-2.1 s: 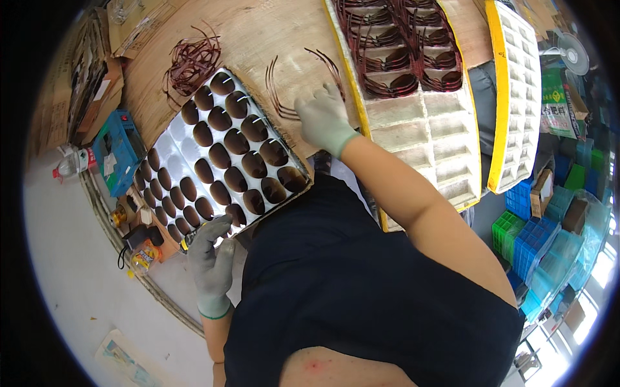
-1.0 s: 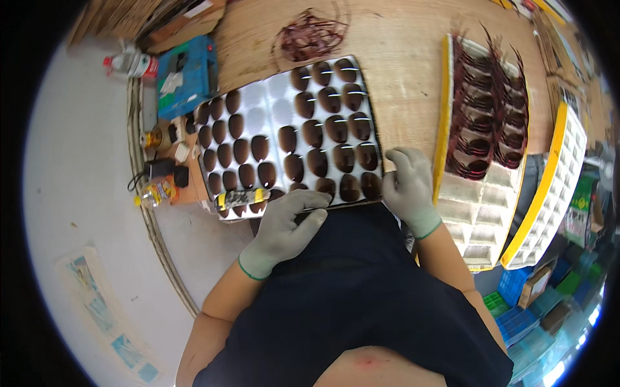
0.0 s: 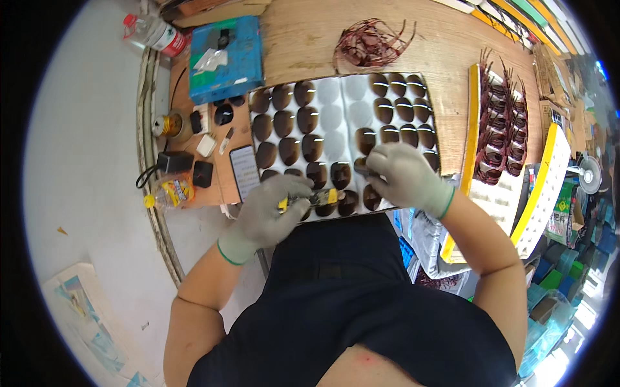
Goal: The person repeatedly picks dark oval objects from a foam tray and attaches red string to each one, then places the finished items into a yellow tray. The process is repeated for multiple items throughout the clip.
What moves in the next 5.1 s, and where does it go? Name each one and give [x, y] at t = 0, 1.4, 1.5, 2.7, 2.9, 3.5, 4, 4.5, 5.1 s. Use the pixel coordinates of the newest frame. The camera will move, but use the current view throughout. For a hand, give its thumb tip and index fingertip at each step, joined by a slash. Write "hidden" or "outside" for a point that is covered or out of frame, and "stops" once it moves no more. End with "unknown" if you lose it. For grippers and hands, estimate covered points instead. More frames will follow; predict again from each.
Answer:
maroon sunglasses frame: hidden [318, 212] [317, 214] [331, 256] [347, 257] [403, 233] [448, 175] [368, 224] [341, 243]
brown oval lens: [364, 171] [323, 238] [320, 241] [322, 277] [343, 277] [409, 238] [449, 204] hidden hidden
brown oval lens: [365, 140] [365, 140] [365, 140] [365, 140] [365, 140] [365, 140] [363, 137] [363, 221] [342, 245]
left hand: [301, 199]/[303, 188] [312, 245]/[317, 231] [307, 247]/[316, 231] [317, 283]/[321, 253] [334, 287]/[335, 257] [409, 259]/[404, 233] [372, 142]/[356, 134] [348, 223]/[356, 210] [326, 260]/[337, 253]
right hand: [372, 177]/[374, 168] [344, 233]/[337, 212] [342, 235]/[333, 215] [331, 287]/[331, 271] [346, 279]/[343, 270] [407, 257]/[408, 231] [439, 215]/[440, 173] [376, 246]/[361, 234] [346, 265]/[337, 258]

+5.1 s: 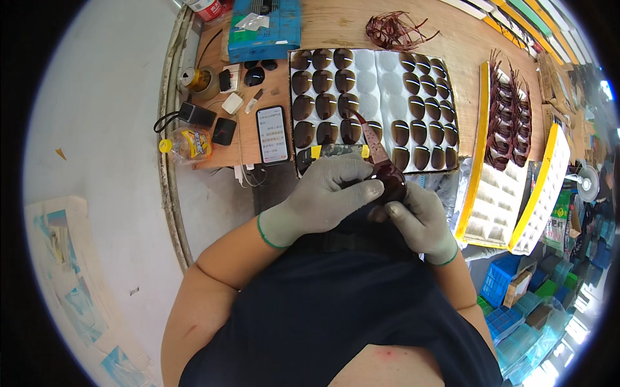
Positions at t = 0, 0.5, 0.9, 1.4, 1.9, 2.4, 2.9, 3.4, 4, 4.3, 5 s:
maroon sunglasses frame: [386, 182] [401, 165] [469, 115] stops
maroon sunglasses frame: hidden hidden hidden [343, 38] [314, 111] [183, 176] [350, 171] [436, 143] [433, 158] [401, 187] [374, 185]
camouflage and yellow utility knife: [337, 152] [337, 152] [337, 152] [337, 152] [337, 152] [321, 153] [331, 147] stops
brown oval lens: [388, 181] [406, 167] hidden hidden hidden hidden hidden hidden hidden hidden hidden
brown oval lens: [373, 132] [373, 132] [373, 132] [373, 132] [373, 132] [375, 130] [376, 128] [451, 151] [446, 163] [411, 192] [372, 195]
left hand: [377, 189]/[384, 188] [389, 182]/[393, 165] [372, 47]/[362, 34] [343, 29]/[336, 33] [315, 127]/[311, 120] [195, 198]/[184, 179] [337, 197]/[348, 186] [431, 157]/[430, 150] [434, 181]/[423, 182] [378, 217]/[383, 200] [356, 206]/[364, 193]
right hand: [389, 205]/[379, 201] [401, 190]/[405, 177] [470, 126]/[470, 122] [469, 125]/[470, 112] [374, 160]/[371, 154] [352, 151]/[343, 141] [373, 144]/[381, 127] [457, 157]/[462, 136] [452, 162]/[436, 162] [425, 192]/[404, 189] [397, 187]/[378, 195]

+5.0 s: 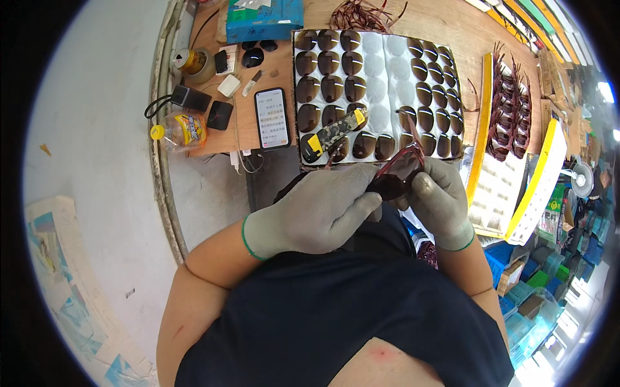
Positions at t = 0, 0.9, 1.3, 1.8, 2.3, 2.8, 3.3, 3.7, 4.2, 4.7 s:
maroon sunglasses frame: [392, 172] [424, 177] [462, 161] [477, 147] [475, 167] [478, 154] [412, 173] [403, 173] [414, 177] [444, 139]
brown oval lens: [393, 183] [441, 180] [480, 162] [497, 143] [487, 165] hidden hidden hidden hidden hidden
brown oval lens: [407, 118] [407, 118] [407, 118] [407, 118] [407, 118] [412, 126] [410, 171] [402, 173] [418, 182] hidden
left hand: [376, 195]/[381, 181] [414, 197]/[419, 187] [458, 183]/[447, 167] [481, 166]/[478, 145] [417, 118]/[400, 100] [424, 135]/[411, 123] [392, 167]/[401, 164] [394, 169]/[398, 174] [401, 199]/[399, 177] [416, 138]/[422, 118]
right hand: [416, 175]/[394, 182] [455, 189]/[429, 186] [476, 168]/[461, 173] [486, 163]/[481, 153] [481, 185]/[478, 158] [467, 180]/[470, 160] [424, 198]/[399, 193] [410, 197]/[399, 191] [411, 204]/[420, 194] [451, 153]/[449, 128]

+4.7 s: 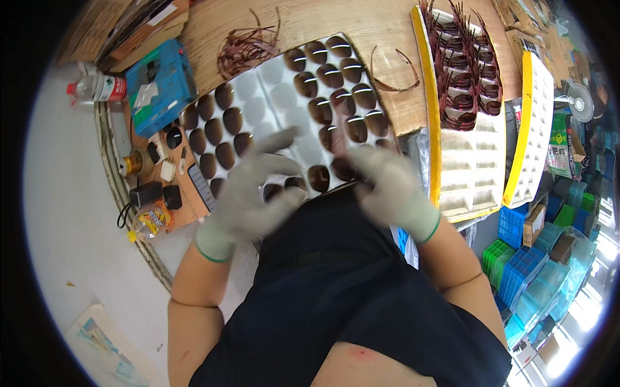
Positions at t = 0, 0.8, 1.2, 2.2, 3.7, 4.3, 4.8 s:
maroon sunglasses frame: [349, 164] [394, 91] [401, 98] stops
maroon sunglasses frame: hidden [210, 69] [202, 168] [300, 245] [269, 262] [250, 268] [252, 262]
brown oval lens: [294, 186] [294, 186] [296, 189] [303, 260] [275, 275] [253, 281] [256, 278]
left hand: [293, 194]/[292, 170] [204, 55]/[207, 56] [209, 173]/[204, 177] [297, 273]/[300, 257] [271, 290]/[277, 279] [247, 291]/[251, 285] [250, 286]/[254, 270]
right hand: [361, 179]/[348, 150] [396, 92]/[396, 75] [305, 201]/[306, 179] [314, 250]/[305, 240] [281, 262]/[293, 262] [266, 270]/[277, 275] [271, 261]/[271, 269]

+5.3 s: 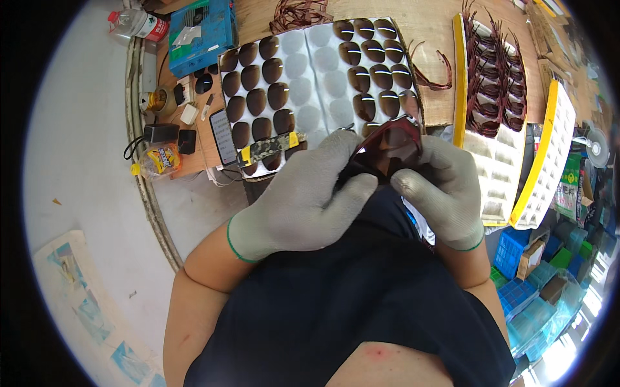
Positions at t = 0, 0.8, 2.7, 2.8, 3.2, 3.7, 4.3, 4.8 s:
maroon sunglasses frame: [378, 150] [458, 138] [226, 220] [227, 218] [256, 196] [445, 103] [427, 84] [434, 81]
brown oval lens: [391, 152] [420, 161] hidden hidden hidden hidden hidden hidden
brown oval lens: [343, 141] [347, 141] [279, 204] [282, 203] [290, 191] hidden hidden hidden
left hand: [365, 182]/[371, 148] [347, 144]/[336, 121] [271, 222]/[271, 205] [274, 222]/[275, 203] [280, 209]/[297, 187] [350, 156]/[354, 126] [327, 172]/[334, 151] [337, 143]/[340, 131]
right hand: [396, 170]/[390, 169] [440, 170]/[422, 149] [296, 225]/[304, 219] [296, 224]/[305, 217] [323, 254]/[302, 205] [431, 111]/[433, 97] [411, 90]/[413, 79] [415, 84]/[413, 80]

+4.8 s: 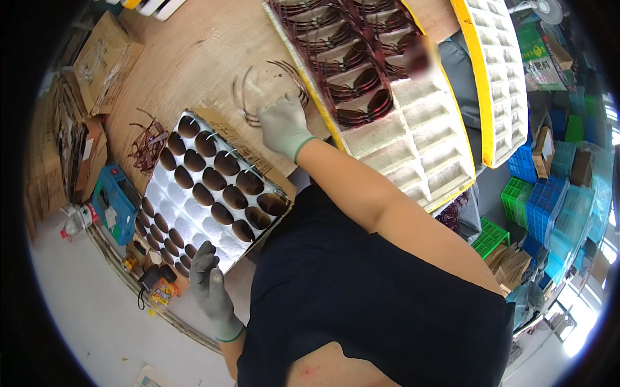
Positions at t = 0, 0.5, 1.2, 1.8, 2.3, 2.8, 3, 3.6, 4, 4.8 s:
maroon sunglasses frame: [271, 104] [413, 90] [401, 63] stops
maroon sunglasses frame: [273, 110] [414, 94] [404, 67] stops
maroon sunglasses frame: [275, 116] [416, 98] [407, 72] stops
maroon sunglasses frame: hidden hidden hidden hidden hidden hidden hidden [154, 168] [118, 196] [195, 307]
brown oval lens: [147, 206] [147, 206] [147, 206] [147, 206] [147, 206] [153, 209] [166, 223] [219, 171] [219, 237] [193, 319]
left hand: [215, 271]/[214, 258] [235, 252]/[234, 238] [240, 247]/[239, 232] [218, 267]/[213, 254] [202, 298]/[199, 289] [201, 307]/[201, 301] [184, 277]/[183, 270] [147, 166]/[147, 163] [107, 193]/[99, 183] [204, 322]/[204, 311]
right hand: [270, 126]/[268, 120] [410, 103]/[408, 94] [398, 139]/[410, 122] [396, 98]/[406, 93] [165, 210]/[159, 195] [160, 212]/[162, 200] [173, 223]/[175, 214] [232, 177]/[233, 170] [241, 235]/[235, 232] [194, 306]/[193, 297]

